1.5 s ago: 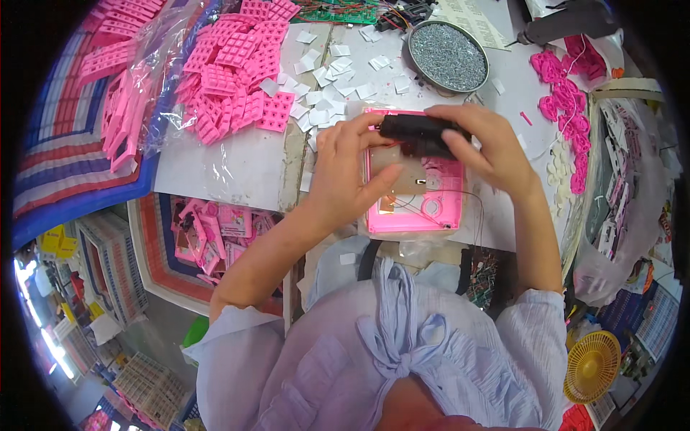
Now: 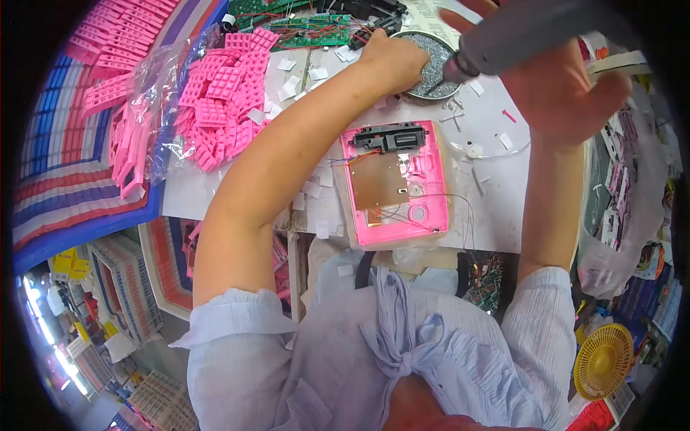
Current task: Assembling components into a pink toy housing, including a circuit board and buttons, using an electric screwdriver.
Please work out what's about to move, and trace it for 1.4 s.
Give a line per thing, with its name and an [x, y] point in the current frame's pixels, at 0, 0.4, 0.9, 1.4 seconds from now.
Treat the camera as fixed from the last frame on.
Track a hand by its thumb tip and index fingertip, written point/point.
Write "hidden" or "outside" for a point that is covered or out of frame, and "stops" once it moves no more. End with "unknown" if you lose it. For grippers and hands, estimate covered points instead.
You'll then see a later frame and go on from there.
black plastic battery compartment: [389, 137] [389, 137] [389, 137] [406, 134]
dark gray electric screwdriver: [528, 32] [547, 50] [574, 154] [522, 73]
left hand: [406, 71]/[411, 70] [426, 72]/[416, 73] [410, 171]/[412, 161] [399, 155]/[394, 134]
right hand: [591, 46]/outside [509, 62]/[472, 8] [520, 151]/[499, 94] [432, 78]/[435, 70]

